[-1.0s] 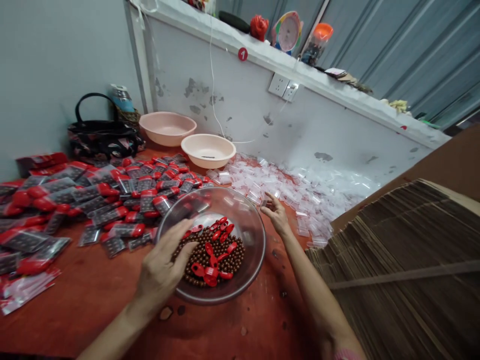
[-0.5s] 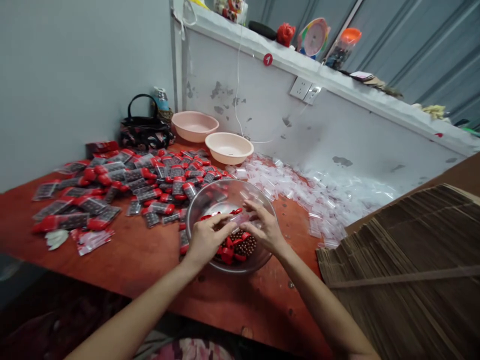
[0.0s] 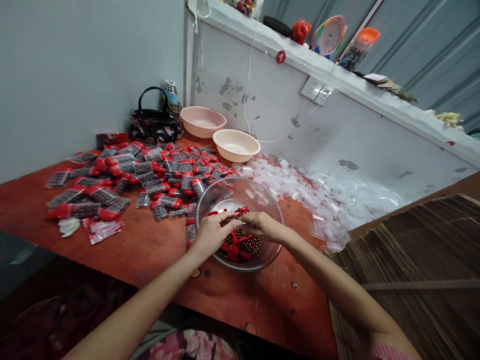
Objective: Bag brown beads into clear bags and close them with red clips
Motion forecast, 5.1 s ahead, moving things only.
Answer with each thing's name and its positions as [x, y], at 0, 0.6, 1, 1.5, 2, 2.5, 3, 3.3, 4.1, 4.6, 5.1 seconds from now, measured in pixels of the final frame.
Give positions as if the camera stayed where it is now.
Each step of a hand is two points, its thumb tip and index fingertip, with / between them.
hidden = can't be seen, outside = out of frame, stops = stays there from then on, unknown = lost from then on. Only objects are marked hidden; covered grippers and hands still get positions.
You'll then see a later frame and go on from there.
small clear plastic bag: [237, 221] [253, 218] [236, 224] [229, 220] [239, 214] [246, 217] [243, 214] [249, 213] [250, 220] stops
left hand: [240, 221]/[240, 214] [231, 221]/[236, 215] [215, 220]/[223, 209] [215, 217]/[221, 200] [239, 221]/[241, 211] [244, 223]/[247, 217] [243, 218]/[245, 212] [245, 218]/[246, 212] [249, 226]/[252, 222] [247, 224]/[251, 220] [246, 221]/[250, 217]
right hand: [243, 227]/[238, 221] [254, 222]/[248, 216] [238, 227]/[236, 227] [232, 230]/[226, 213] [245, 223]/[240, 206] [251, 226]/[246, 215] [254, 219]/[253, 205] [260, 215]/[256, 206] [255, 230]/[250, 215] [252, 229]/[248, 214] [250, 226]/[248, 213]

